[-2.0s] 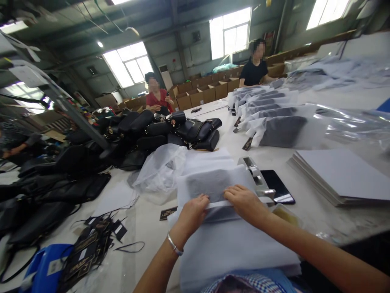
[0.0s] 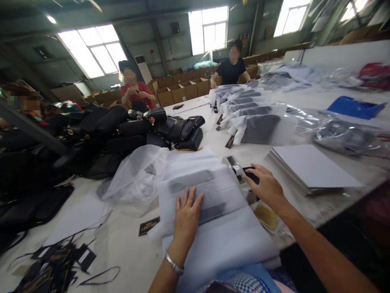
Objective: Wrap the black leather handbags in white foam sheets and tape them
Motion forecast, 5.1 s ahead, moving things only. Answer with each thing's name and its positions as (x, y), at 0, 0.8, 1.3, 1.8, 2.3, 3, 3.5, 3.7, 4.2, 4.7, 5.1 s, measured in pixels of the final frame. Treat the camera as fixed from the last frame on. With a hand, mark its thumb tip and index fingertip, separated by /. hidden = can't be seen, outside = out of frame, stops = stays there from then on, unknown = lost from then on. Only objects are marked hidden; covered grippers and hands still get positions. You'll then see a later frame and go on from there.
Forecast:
strip of clear tape: hidden (254, 196) (262, 197) (208, 182) (209, 173) (207, 179) (207, 179) (207, 179) (207, 179) hidden hidden
strip of clear tape: hidden hidden hidden hidden hidden hidden (253, 198) (259, 197) (204, 195) (180, 187) (185, 186)
left hand: (195, 205)/(202, 195) (196, 206)/(202, 195) (195, 206)/(202, 195) (195, 206)/(202, 195) (195, 206)/(201, 195) (195, 206)/(201, 195) (196, 206)/(201, 195) (196, 206)/(201, 195) (179, 199)/(183, 183) (177, 197)/(176, 179) (176, 196)/(174, 181)
right hand: (244, 177)/(244, 172) (261, 198)/(257, 197) (270, 200)/(264, 198) (209, 188)/(213, 187) (213, 170)/(217, 167) (250, 186)/(249, 187) (255, 199)/(253, 200) (263, 200)/(262, 198) (211, 198)/(214, 199) (182, 193)/(183, 187) (189, 174)/(192, 170)

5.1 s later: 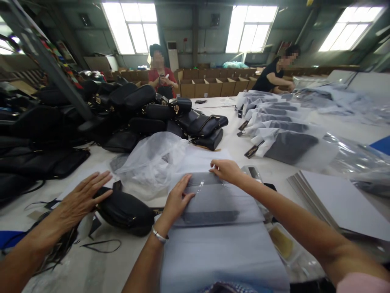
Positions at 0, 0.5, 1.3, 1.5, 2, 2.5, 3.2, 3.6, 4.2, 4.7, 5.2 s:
black handbag wrapped in white foam: (208, 198) (203, 197) (190, 170) (194, 164) hidden hidden (292, 157) stops
black leather handbag with tag: (125, 212) (125, 212) (125, 212) (125, 212) (125, 212) (125, 212) (130, 216) (190, 206) (211, 209) (210, 213) (210, 213)
white foam sheet: hidden hidden hidden hidden (210, 208) (210, 208) (210, 208) (210, 208) (210, 208) (208, 242) (207, 244)
left hand: (191, 191)/(192, 175) (213, 194)/(210, 177) unknown
right hand: (209, 173)/(211, 169) (220, 223)/(209, 202) (216, 162)/(213, 153) (227, 154)/(223, 146) unknown

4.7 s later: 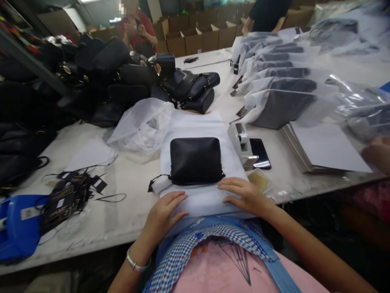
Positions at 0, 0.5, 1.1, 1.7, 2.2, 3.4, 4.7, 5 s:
black leather handbag with tag: (196, 160) (196, 160) (196, 160) (196, 160) (196, 160) (197, 173) (196, 166) (196, 166)
white foam sheet: (198, 189) (197, 190) (199, 203) (212, 194) (219, 199) (219, 186) stops
left hand: (186, 210)/(187, 195) (183, 210)/(187, 204) (188, 233)/(189, 224) (201, 228)/(210, 213) (204, 225)/(205, 207) (181, 184)/(173, 164) (195, 177)/(193, 161) (194, 176)/(192, 161)
right hand: (223, 199)/(218, 188) (224, 202)/(218, 200) (231, 223)/(225, 216) (272, 216)/(263, 219) (255, 228)/(252, 221) (216, 177)/(219, 159) (267, 177)/(265, 169) (276, 115)/(282, 100)

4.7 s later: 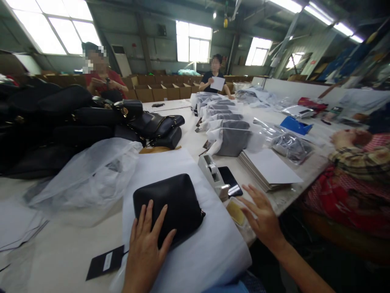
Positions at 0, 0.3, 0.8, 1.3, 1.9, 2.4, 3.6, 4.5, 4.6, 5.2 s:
white foam sheet: (198, 228) (198, 228) (165, 175) (162, 174) (152, 169) (160, 189) (169, 211) (170, 215) (169, 213) (168, 210)
left hand: (167, 227)/(163, 205) (166, 226)/(162, 205) (164, 228)/(160, 206) (164, 227)/(160, 205) (137, 184)/(141, 162) (141, 216)/(151, 211) (169, 250)/(173, 227) (176, 266)/(172, 232) (168, 249)/(170, 237) (151, 246)/(161, 242)
right hand: (239, 205)/(235, 196) (229, 148)/(229, 137) (168, 157)/(170, 150) (168, 154)/(168, 155) (174, 172)/(169, 172) (184, 197)/(172, 193) (215, 291)/(207, 273) (192, 221)/(193, 222) (191, 218)/(191, 217) (193, 217)/(182, 218)

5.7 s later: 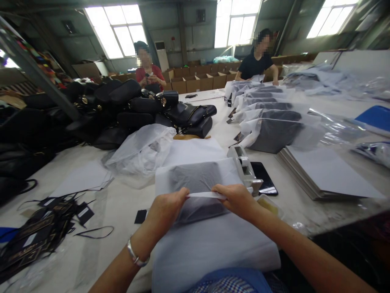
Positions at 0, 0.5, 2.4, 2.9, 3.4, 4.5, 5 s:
strip of clear tape: hidden hidden hidden hidden (259, 170) (262, 187) (233, 186)
left hand: (185, 197)/(184, 200) (181, 205)/(178, 200) unknown
right hand: (220, 197)/(213, 194) (215, 193)/(213, 193) (235, 170)/(231, 164) (255, 174)/(251, 177) (264, 174)/(259, 176) (265, 188)/(264, 192) (242, 190)/(239, 190)

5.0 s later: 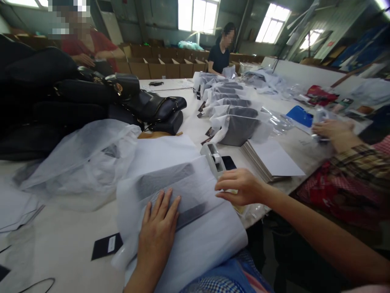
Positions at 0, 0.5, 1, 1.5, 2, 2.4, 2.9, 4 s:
strip of clear tape: (210, 190) (184, 175) (186, 173) (186, 173) (186, 173) (186, 173) hidden hidden
strip of clear tape: hidden hidden hidden (229, 171) (235, 181) (183, 197) (152, 190) hidden
left hand: (175, 212)/(179, 197) (173, 211)/(179, 196) (175, 211)/(179, 196) (175, 211)/(178, 197) (171, 210)/(179, 196) (151, 206)/(162, 186) (146, 200)/(146, 180) (146, 198)/(141, 179)
right hand: (219, 195)/(216, 193) (186, 182)/(189, 177) (224, 165)/(224, 162) (235, 176)/(232, 176) (236, 183)/(234, 187) (195, 196)/(196, 197) (157, 198)/(155, 190) (189, 202)/(171, 186)

